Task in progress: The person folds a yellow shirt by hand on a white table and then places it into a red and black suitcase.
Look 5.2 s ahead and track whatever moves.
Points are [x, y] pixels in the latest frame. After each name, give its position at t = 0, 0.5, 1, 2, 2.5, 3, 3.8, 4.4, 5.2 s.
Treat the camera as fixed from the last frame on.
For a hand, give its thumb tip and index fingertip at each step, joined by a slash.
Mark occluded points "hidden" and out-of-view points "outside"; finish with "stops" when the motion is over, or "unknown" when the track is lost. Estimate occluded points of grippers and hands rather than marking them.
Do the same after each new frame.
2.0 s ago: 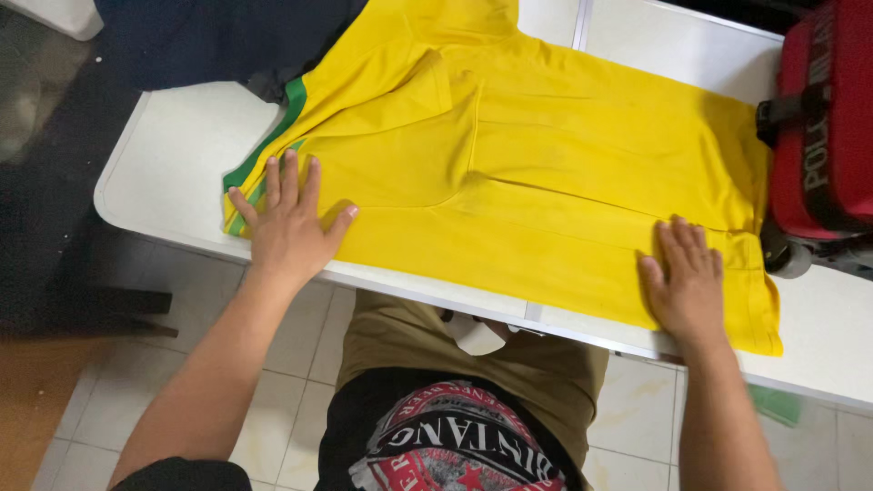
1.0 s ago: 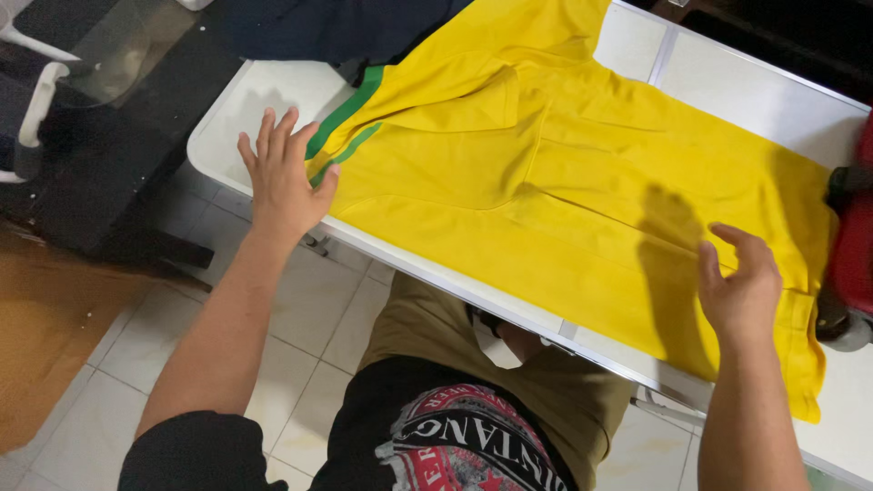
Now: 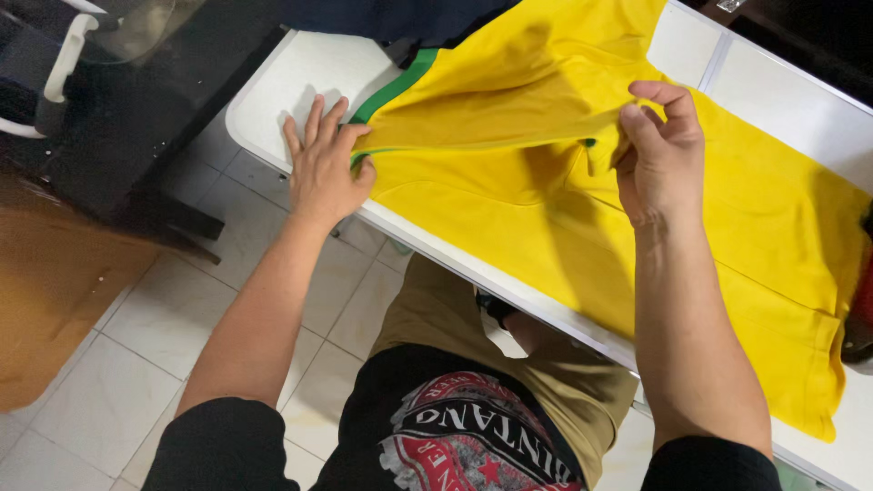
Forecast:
left hand: [364, 166]/[364, 132] [360, 157]/[354, 142] [353, 157]/[350, 139] [329, 172]/[341, 165] [531, 257]/[531, 196] [528, 265]/[528, 204] [524, 269]/[523, 209] [504, 273]/[503, 208] [452, 131]/[456, 109]
right hand: [625, 107]/[639, 89] [579, 239]/[583, 214] [577, 274]/[572, 252] [581, 298]/[584, 287] [578, 166]/[605, 172] [594, 165]/[606, 162] [708, 243]/[735, 216] [735, 337]/[764, 316] [720, 321]/[761, 303]

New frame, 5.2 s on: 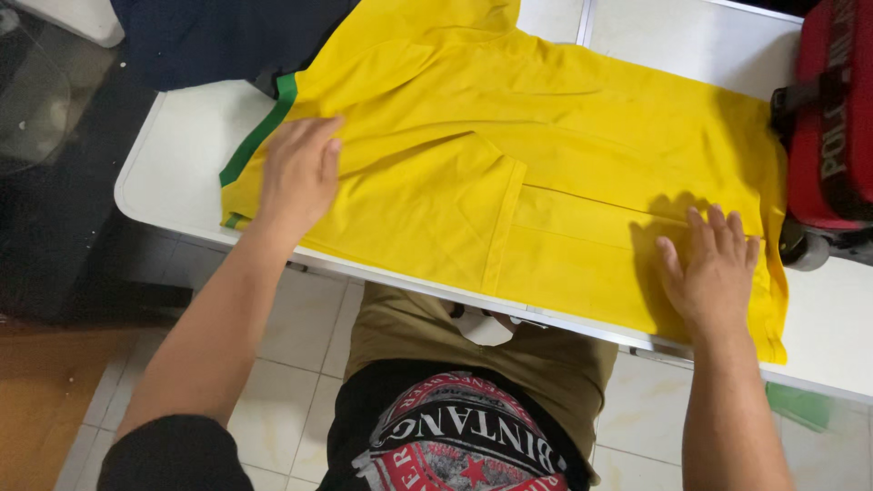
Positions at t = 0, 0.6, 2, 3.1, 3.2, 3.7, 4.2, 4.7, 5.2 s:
yellow shirt with green collar: [511, 177] [510, 184] [497, 189] [480, 196] [480, 193] [494, 179] [500, 210] [500, 224] [495, 222]
left hand: [337, 147]/[336, 125] [353, 154]/[334, 112] [374, 128]/[351, 99] [323, 7]/[307, 5] [305, 10]/[290, 15] [269, 1]/[263, 7] [257, 127]/[256, 132] [279, 152]/[277, 155] [313, 104]/[303, 77]
right hand: [662, 244]/[696, 215] [653, 240]/[676, 201] [696, 164]/[726, 139] [727, 124]/[738, 115] [740, 121]/[752, 112] [802, 164]/[812, 148] [769, 253]/[770, 247] [747, 312]/[748, 301] [729, 313]/[747, 298]

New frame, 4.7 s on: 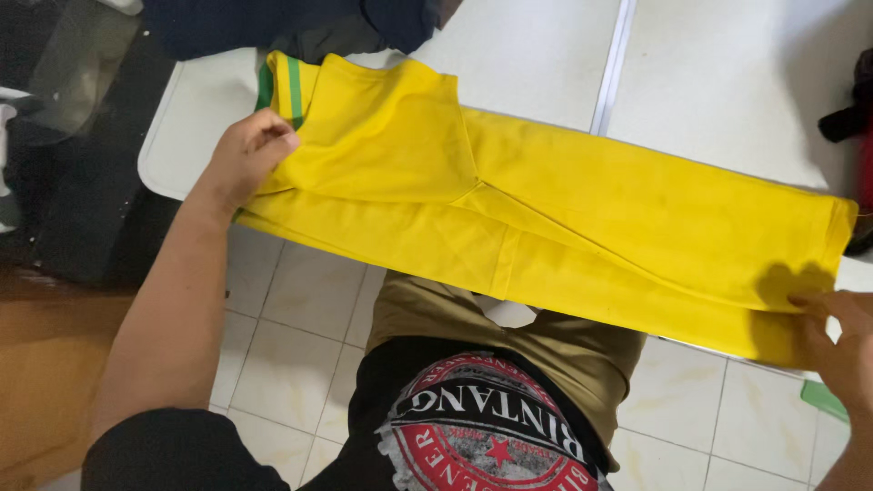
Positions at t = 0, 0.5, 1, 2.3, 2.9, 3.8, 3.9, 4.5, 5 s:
yellow shirt with green collar: [532, 218] [526, 215] [534, 218] [505, 200] [519, 198] [536, 200] [535, 204] [532, 206] [534, 211]
left hand: [297, 139]/[296, 142] [332, 86]/[322, 56] [321, 68]/[293, 91] [301, 82]/[324, 72] [293, 71]/[310, 74] [304, 76]/[305, 61] [304, 77]/[304, 62] [412, 127]/[404, 83] [410, 131]/[402, 86]
right hand: [800, 315]/[802, 304] [778, 315]/[801, 299] [809, 248]/[818, 243] [378, 256]/[388, 251] [348, 213]/[346, 218] [573, 122]/[584, 107] [578, 126]/[593, 106] [470, 266]/[457, 245] [468, 264]/[458, 249]

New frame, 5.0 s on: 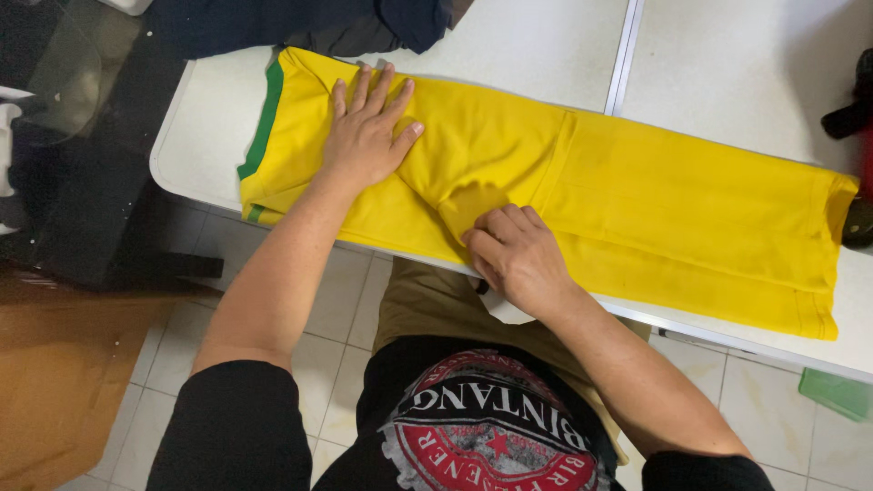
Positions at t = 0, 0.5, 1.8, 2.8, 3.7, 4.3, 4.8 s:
yellow shirt with green collar: [546, 200] [554, 196] [572, 186] stops
left hand: [417, 127]/[408, 83] [419, 131]/[410, 86] [378, 99]/[367, 62] [465, 163]/[455, 110] [454, 162]/[442, 113] [454, 163]/[440, 109] [412, 124]/[397, 81]
right hand: [478, 257]/[469, 242] [480, 258]/[476, 246] [755, 179]/[787, 142] [546, 186]/[581, 126] [544, 190]/[572, 126] [743, 135]/[772, 110] [720, 206]/[745, 168]

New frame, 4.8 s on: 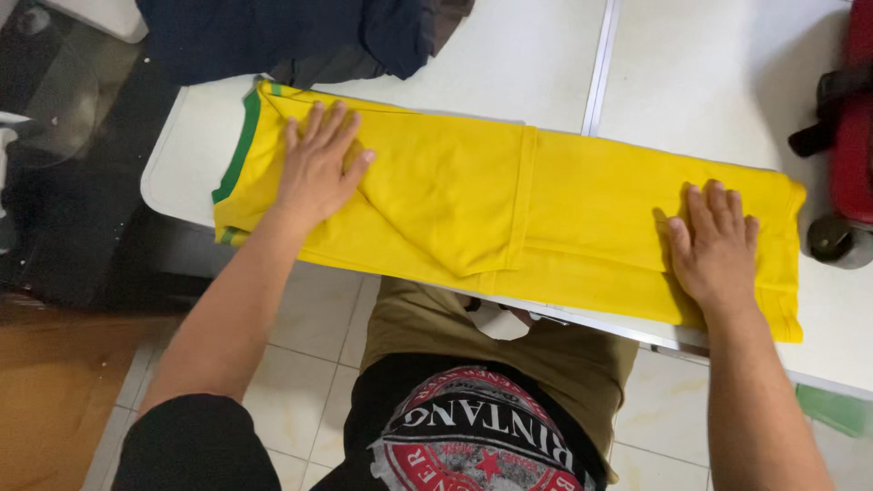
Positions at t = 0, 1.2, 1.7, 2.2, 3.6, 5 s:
yellow shirt with green collar: [511, 211] [500, 218] [505, 223] [591, 57] [535, 202] [518, 198]
left hand: [369, 154]/[354, 114] [389, 190]/[392, 158] [384, 192]/[389, 170] unknown
right hand: [670, 224]/[692, 186] [722, 254]/[743, 225] [722, 250]/[731, 228] [850, 165]/[862, 159] [683, 203]/[695, 182] [684, 207]/[698, 185]

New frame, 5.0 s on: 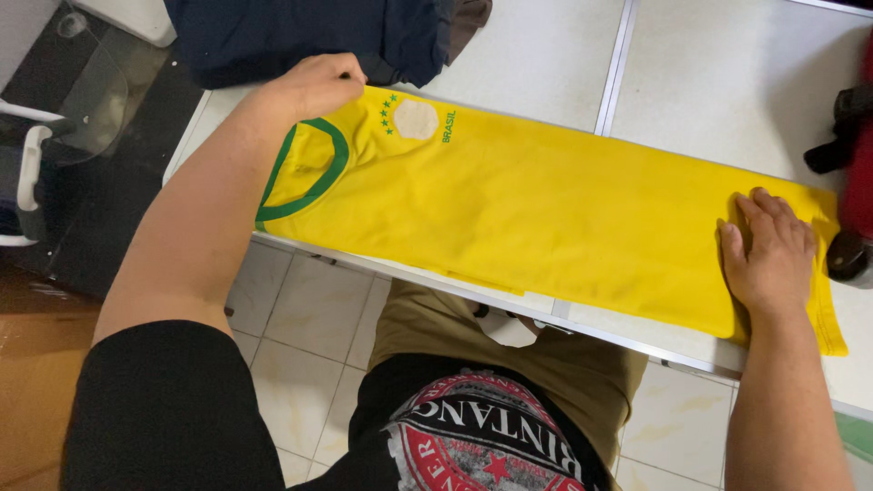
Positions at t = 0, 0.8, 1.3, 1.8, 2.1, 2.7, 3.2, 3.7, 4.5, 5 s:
left hand: [353, 84]/[356, 81] [327, 80]/[313, 80] [275, 53]/[279, 37] [265, 30]/[261, 22] [277, 25]/[269, 20] [360, 170]/[338, 131] [389, 119]/[387, 88] [500, 218]/[497, 163] [484, 236]/[474, 179] [422, 146]/[413, 105]
right hand: [728, 231]/[745, 210] [732, 228]/[746, 208] [734, 228]/[748, 208] [732, 229]/[747, 209] [733, 229]/[748, 209] [738, 234]/[754, 212] [726, 236]/[760, 209] [551, 224]/[573, 178] [828, 292]/[857, 271] [766, 182]/[785, 153]

